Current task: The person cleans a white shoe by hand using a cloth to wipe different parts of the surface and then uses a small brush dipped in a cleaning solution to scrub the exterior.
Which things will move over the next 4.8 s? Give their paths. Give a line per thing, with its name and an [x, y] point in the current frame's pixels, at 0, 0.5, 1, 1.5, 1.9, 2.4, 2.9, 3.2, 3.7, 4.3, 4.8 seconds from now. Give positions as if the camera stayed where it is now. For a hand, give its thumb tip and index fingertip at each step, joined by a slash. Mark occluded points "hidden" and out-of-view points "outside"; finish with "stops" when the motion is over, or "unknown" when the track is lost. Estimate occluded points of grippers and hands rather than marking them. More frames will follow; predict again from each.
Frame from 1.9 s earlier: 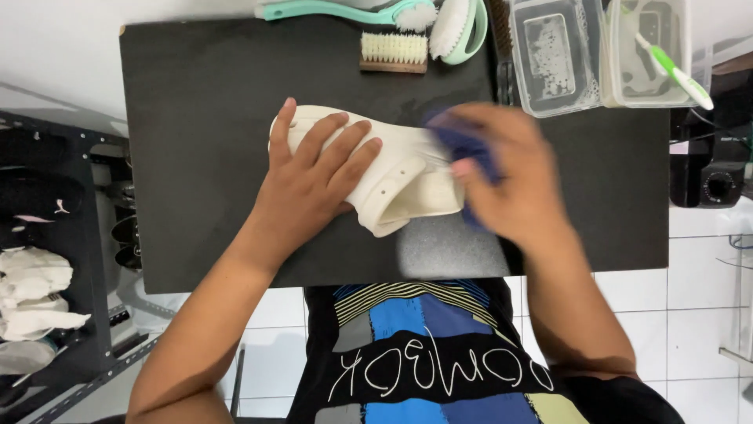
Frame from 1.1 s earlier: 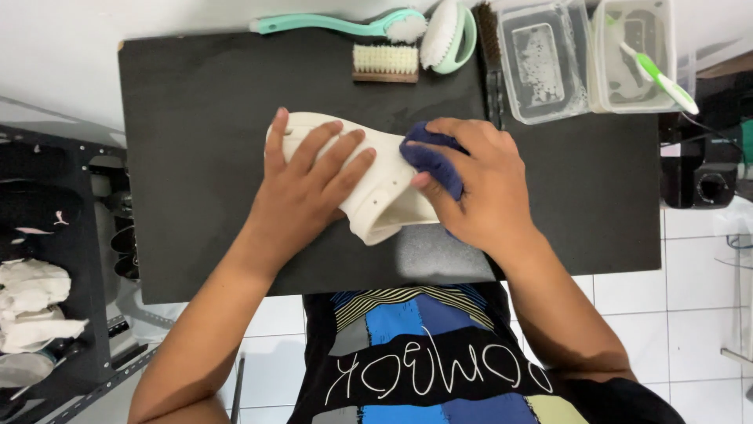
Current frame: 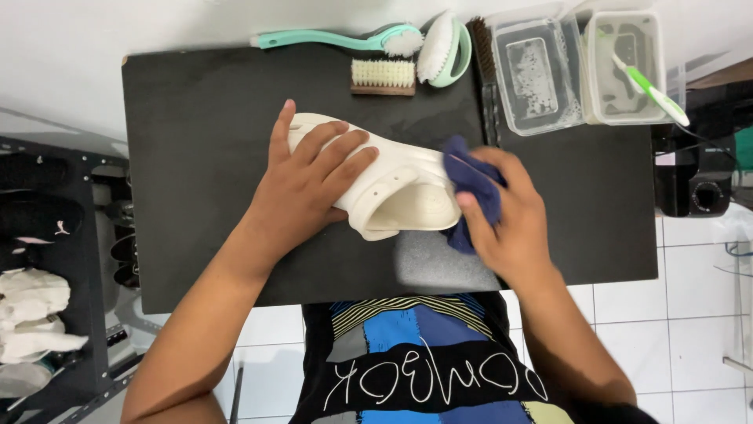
white clog shoe: [373, 172] [375, 173] [374, 172] [373, 184] [364, 189] [367, 165] stops
dark blue cloth: [473, 188] [504, 222] [472, 212] [515, 203] [469, 239] [554, 227] [590, 203] [568, 193] [575, 199] stops
green and white toothbrush: [647, 87] [647, 87] [647, 87] [647, 87] [647, 87] [647, 87] [647, 87] [647, 87] [651, 86] [661, 113] [662, 111]
left hand: [342, 201]/[371, 152] [336, 208]/[370, 152] [373, 189]/[372, 147] [365, 237]/[358, 142] [356, 242]/[350, 152] [360, 205]/[347, 130] [365, 203]/[341, 121] [373, 204]/[343, 120] [371, 203]/[350, 126] stops
right hand: [465, 195]/[462, 169] [503, 210]/[506, 213] [474, 217]/[477, 170] [536, 193]/[515, 186] [481, 298]/[458, 237] [658, 196]/[608, 199] [677, 167]/[720, 145] [591, 193]/[631, 160] [680, 101]/[706, 86] [688, 133]/[683, 141] [691, 132]/[688, 140]

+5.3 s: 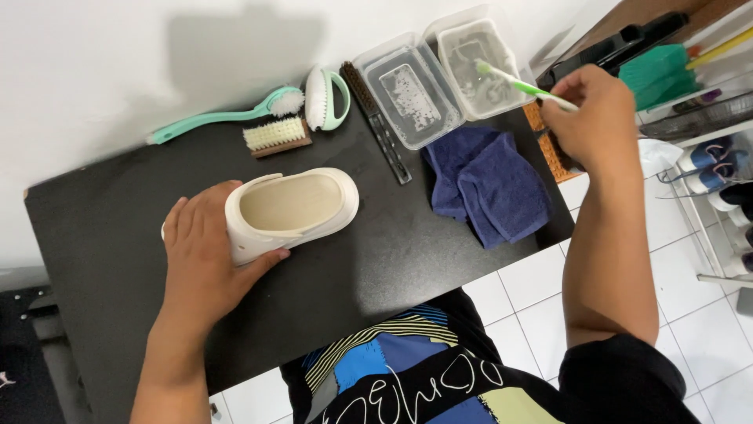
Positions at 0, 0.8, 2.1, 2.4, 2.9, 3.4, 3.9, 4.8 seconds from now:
green and white toothbrush: [531, 90] [546, 87] [462, 122] [478, 121] [474, 132] [443, 82] [494, 127] [445, 136]
right hand: [550, 105]/[555, 97] [549, 90]/[556, 93] [467, 129]/[467, 125] [482, 126]/[482, 118] [475, 138]/[472, 127] [448, 91]/[446, 79] [503, 135]/[506, 139] [449, 144]/[449, 140]

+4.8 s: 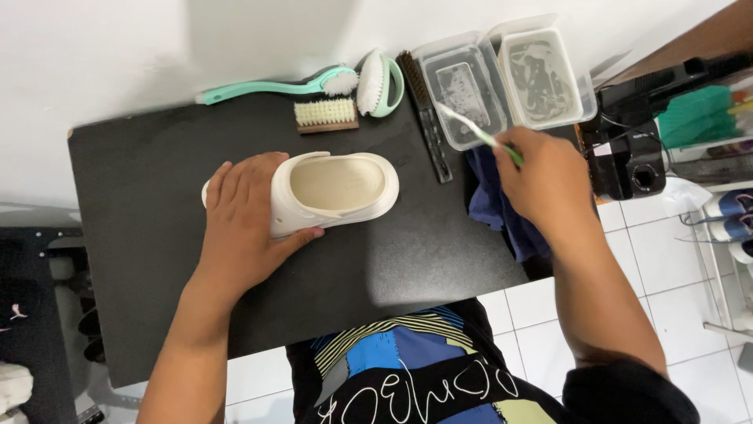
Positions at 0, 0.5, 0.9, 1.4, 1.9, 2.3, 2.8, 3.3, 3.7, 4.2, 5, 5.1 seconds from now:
white clog shoe: [307, 194] [306, 194] [302, 196] [311, 202] [330, 195] [339, 241] [329, 256] [340, 240] [325, 252] [327, 248] [320, 229] [324, 231]
green and white toothbrush: [494, 143] [516, 145] [516, 158] [514, 151] [513, 154] [511, 154] [508, 148] [510, 148] [506, 144] [508, 147] [485, 123] [484, 111]
left hand: [321, 231]/[286, 162] [321, 230]/[284, 162] [322, 256]/[274, 152] [356, 229]/[298, 157] [355, 234]/[302, 177] [357, 279]/[295, 222] [344, 304]/[296, 236] [341, 282]/[299, 213] [294, 249]/[279, 220] [311, 268]/[279, 230] [323, 258]/[272, 211] [325, 259]/[277, 213]
right hand: [502, 152]/[501, 147] [526, 153]/[522, 143] [524, 164]/[520, 155] [524, 160]/[523, 152] [522, 162]/[519, 154] [520, 162]/[517, 154] [516, 157]/[517, 151] [515, 150]/[519, 151] [511, 150]/[515, 144] [516, 152]/[517, 150] [484, 125]/[490, 126] [484, 116]/[491, 111]

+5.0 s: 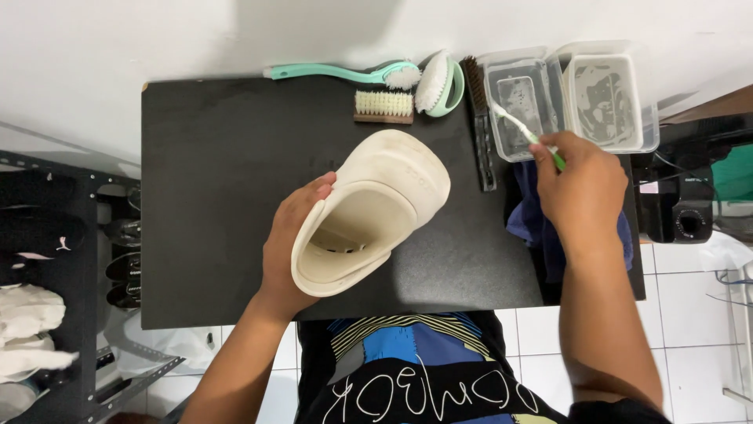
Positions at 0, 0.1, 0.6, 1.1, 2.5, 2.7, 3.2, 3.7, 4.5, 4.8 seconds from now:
white clog shoe: [366, 218] [369, 221] [373, 221] [381, 228] [351, 234] [351, 234] [337, 232] [343, 243] [358, 180] [358, 190]
green and white toothbrush: [538, 143] [539, 131] [578, 170] [567, 183] [477, 245] [484, 256] [482, 271] [487, 243] [478, 191] [479, 202]
left hand: [363, 247]/[326, 193] [364, 249]/[330, 195] [367, 250]/[336, 195] [378, 252]/[348, 203] [327, 274]/[327, 200] [329, 266]/[326, 197] [313, 259]/[314, 197] [312, 266]/[315, 205] [394, 225]/[358, 177] [379, 218]/[382, 174]
right hand: [537, 145]/[543, 146] [539, 135]/[547, 132] [591, 176]/[589, 172] [581, 201]/[577, 178] [487, 249]/[480, 231] [497, 263]/[490, 246] [496, 272]/[480, 258] [499, 245]/[486, 226] [483, 197]/[475, 183] [476, 201]/[473, 200]

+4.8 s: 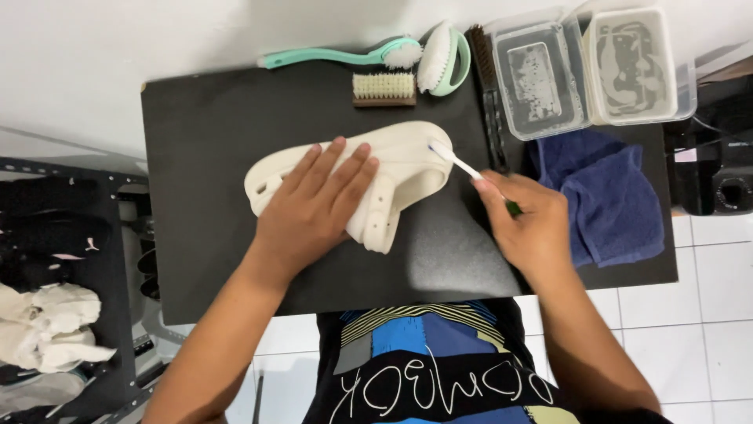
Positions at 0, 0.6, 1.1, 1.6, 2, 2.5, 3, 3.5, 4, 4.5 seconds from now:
green and white toothbrush: [484, 183] [474, 194] [464, 208] [473, 207] [473, 200] [474, 204] [466, 191] [461, 205] [473, 208] [453, 193]
left hand: [376, 206]/[376, 160] [367, 192]/[380, 160] [368, 202]/[395, 176] [394, 247]/[402, 179] [390, 240]/[394, 170] [387, 239]/[393, 169] [389, 236]/[394, 167] [382, 231]/[388, 164] [377, 225]/[386, 159] [363, 211]/[371, 149]
right hand: [480, 183]/[477, 182] [471, 197]/[467, 201] [457, 219]/[450, 223] [470, 216]/[460, 214] [471, 210]/[458, 197] [471, 217]/[461, 219] [463, 203]/[454, 190] [457, 218]/[445, 214] [472, 217]/[463, 209] [454, 202]/[448, 184]

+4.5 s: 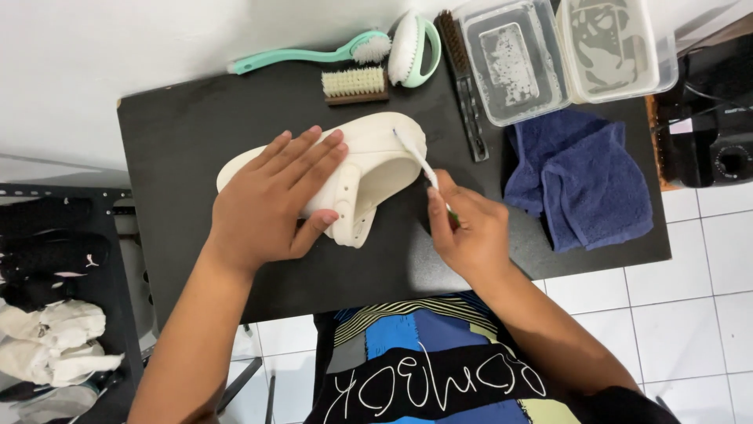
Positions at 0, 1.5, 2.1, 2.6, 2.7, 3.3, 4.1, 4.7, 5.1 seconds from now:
white clog shoe: [327, 174] [318, 153] [323, 146] [323, 146] [324, 144] [328, 144] [323, 146] stops
green and white toothbrush: [435, 186] [421, 182] [413, 231] [415, 197] [403, 226] [411, 209] [411, 219] [403, 224] [403, 210]
left hand: [340, 212]/[344, 148] [328, 198]/[308, 123] [357, 193]/[310, 118] [358, 191]/[309, 119] [356, 187]/[310, 118] stops
right hand: [436, 195]/[430, 177] [413, 189]/[404, 185] [401, 233]/[393, 237] [406, 196]/[393, 198] [395, 221]/[383, 221] [404, 205]/[391, 205] [402, 225]/[393, 218] [393, 233]/[384, 223] [395, 216]/[382, 214]

